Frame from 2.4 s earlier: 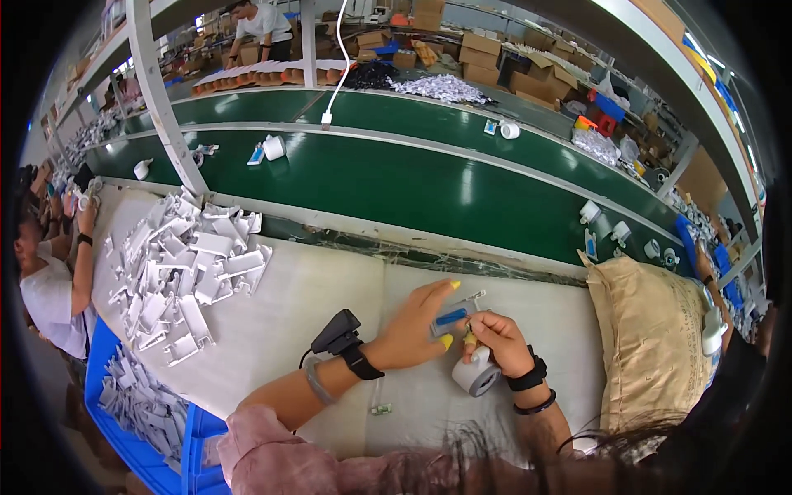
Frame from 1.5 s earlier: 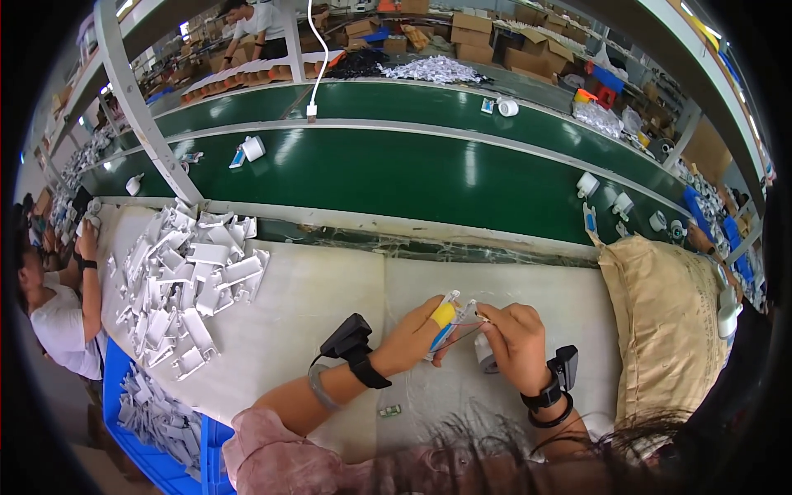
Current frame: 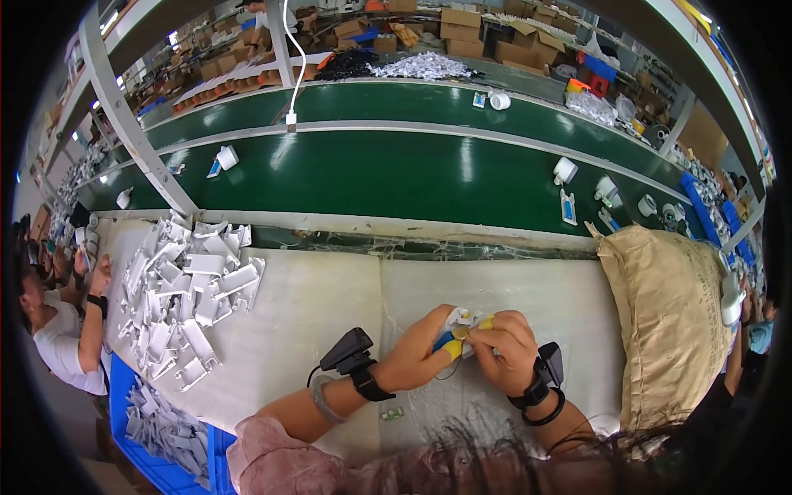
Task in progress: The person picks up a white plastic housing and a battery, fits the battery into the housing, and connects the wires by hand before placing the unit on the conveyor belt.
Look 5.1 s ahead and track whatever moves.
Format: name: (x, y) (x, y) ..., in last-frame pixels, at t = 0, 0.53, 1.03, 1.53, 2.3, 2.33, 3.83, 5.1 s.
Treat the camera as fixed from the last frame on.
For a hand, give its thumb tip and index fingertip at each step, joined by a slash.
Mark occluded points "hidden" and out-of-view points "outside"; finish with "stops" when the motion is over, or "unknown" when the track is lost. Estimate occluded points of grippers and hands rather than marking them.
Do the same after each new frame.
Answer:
white fan housing with blue battery: (458, 332) (458, 332) (459, 334) (461, 333) (280, 151) stops
white fan housing with blue battery: (566, 184) (566, 184) (566, 184) (566, 184) (566, 184) (566, 184) (469, 304) (473, 313)
left hand: (456, 345)/(465, 322) (460, 346)/(470, 317) (458, 339)/(468, 316) (443, 315)/(457, 314) (461, 218)/(464, 223) (472, 215)/(474, 219) (432, 336)/(456, 291) (463, 299)/(474, 296)
right hand: (472, 340)/(473, 334) (472, 340)/(476, 335) (472, 339)/(476, 335) (471, 335)/(477, 324) (447, 328)/(446, 324) (445, 328)/(444, 324) (485, 316)/(487, 308) (496, 314)/(505, 308)

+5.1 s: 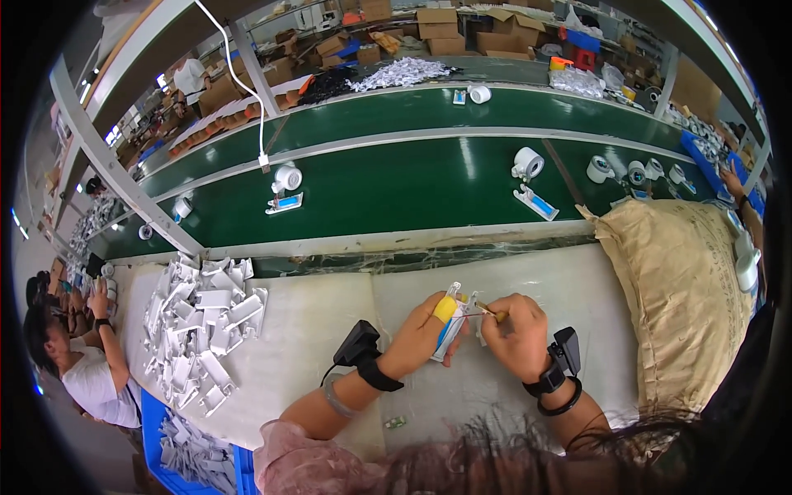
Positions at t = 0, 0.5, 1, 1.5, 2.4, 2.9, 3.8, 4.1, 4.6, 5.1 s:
white fan housing with blue battery: (455, 319) (451, 313) (459, 320) (459, 321) (462, 324) (459, 317) (292, 201) stops
white fan housing with blue battery: (528, 177) (528, 177) (528, 177) (528, 177) (528, 177) (528, 177) (469, 182) (489, 238) (484, 310) (490, 327)
left hand: (451, 305)/(464, 300) (450, 322)/(459, 300) (460, 332)/(468, 305) (461, 333)/(469, 306) (461, 325)/(469, 308) (442, 303)/(453, 299) (458, 183)/(460, 179) (461, 247)/(464, 241) (431, 347)/(440, 338) (423, 332)/(435, 317)
right hand: (489, 316)/(496, 309) (477, 325)/(481, 317) (477, 325)/(480, 321) (476, 326)/(479, 322) (476, 328)/(477, 322) (470, 325)/(473, 315) (463, 318)/(462, 303) (485, 306)/(490, 278) (456, 331)/(450, 317) (448, 354)/(450, 341)

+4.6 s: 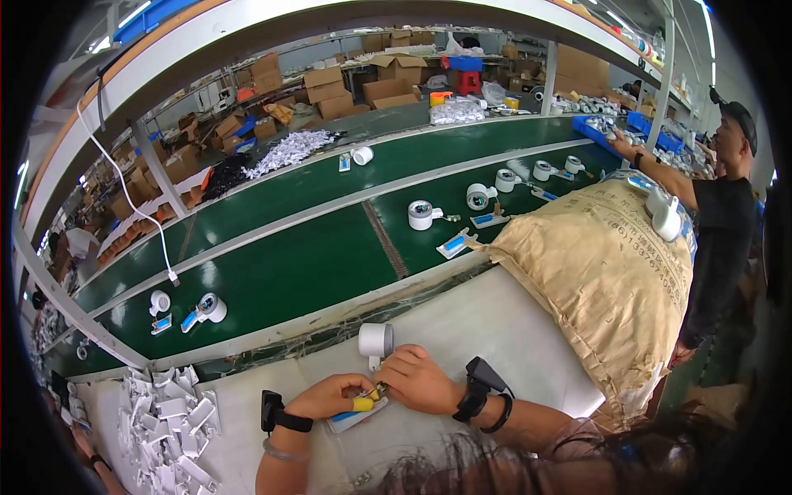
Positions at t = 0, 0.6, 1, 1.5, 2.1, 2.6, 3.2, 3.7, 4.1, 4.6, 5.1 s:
white fan housing with blue battery: (370, 377) (365, 393) (348, 395) (353, 384) (355, 383) (355, 388) (346, 391) (344, 391) (343, 390) (343, 385) (233, 307)
left hand: (370, 408)/(376, 397) (356, 397)/(361, 381) (357, 397)/(360, 377) (368, 371)/(374, 358) (375, 386)/(382, 364) (379, 389)/(386, 365) (396, 393)/(386, 360) (396, 393)/(385, 359) (387, 390)/(384, 364) (367, 373)/(373, 362) (322, 303)/(318, 283)
right hand: (387, 387)/(375, 377) (383, 410)/(380, 399) (386, 412)/(387, 402) (398, 373)/(403, 369) (397, 379)/(394, 376) (397, 383)/(395, 379) (402, 382)/(394, 379) (400, 381)/(393, 378) (398, 379)/(392, 378) (392, 384)/(388, 375) (383, 385)/(372, 372)

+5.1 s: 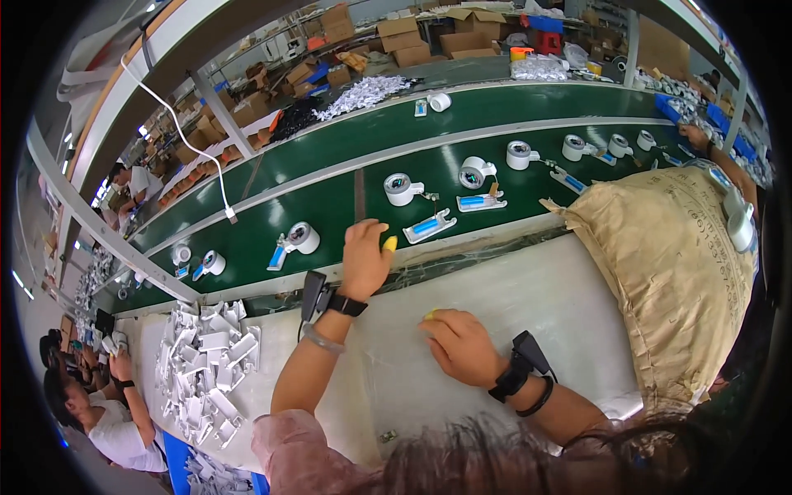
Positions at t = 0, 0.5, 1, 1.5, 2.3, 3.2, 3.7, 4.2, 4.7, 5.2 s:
white fan housing with blue battery: (412, 204) (418, 206) (428, 351) (397, 312) (412, 320) (413, 325) (414, 327) (415, 328) stops
left hand: (385, 247)/(383, 226) (428, 226)/(419, 211) (407, 366)/(419, 347) (411, 320)/(410, 301) (432, 329)/(440, 308) (435, 338)/(446, 317) (441, 343)/(447, 315) (439, 331)/(445, 320) (440, 330)/(441, 313) (440, 330)/(442, 320)
right hand: (433, 341)/(424, 325) (439, 334)/(431, 315) (448, 334)/(441, 327) (440, 344)/(436, 334) (453, 325)/(453, 321) (452, 330)/(453, 327) stops

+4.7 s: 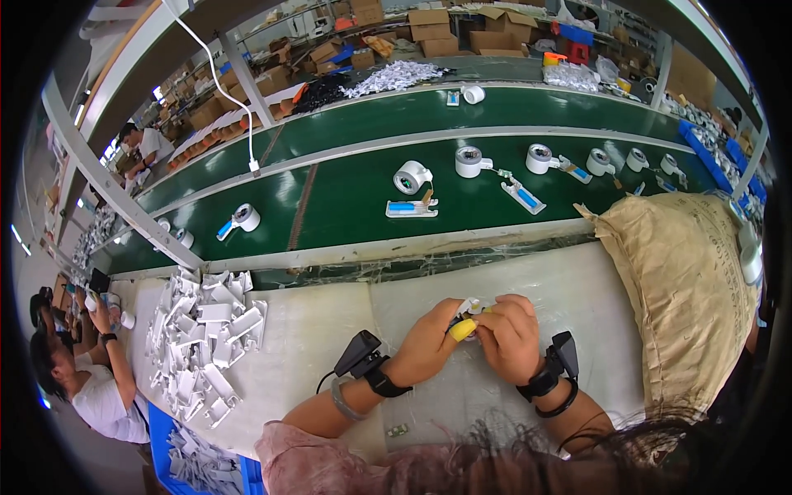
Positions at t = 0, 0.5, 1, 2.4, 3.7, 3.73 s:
white fan housing with blue battery: (469, 317) (470, 317) (474, 315) (276, 242) (246, 213) (246, 213)
white fan housing with blue battery: (412, 189) (412, 189) (412, 189) (412, 189) (459, 279) (459, 278)
left hand: (466, 324)/(469, 306) (467, 324)/(469, 313) (457, 327)/(465, 311) (309, 226)/(304, 204) (441, 294)/(439, 271) (446, 297)/(445, 275)
right hand: (478, 325)/(478, 320) (478, 327)/(478, 322) (475, 324)/(475, 319) (459, 328)/(457, 313) (478, 318)/(477, 310) (480, 316)/(480, 307)

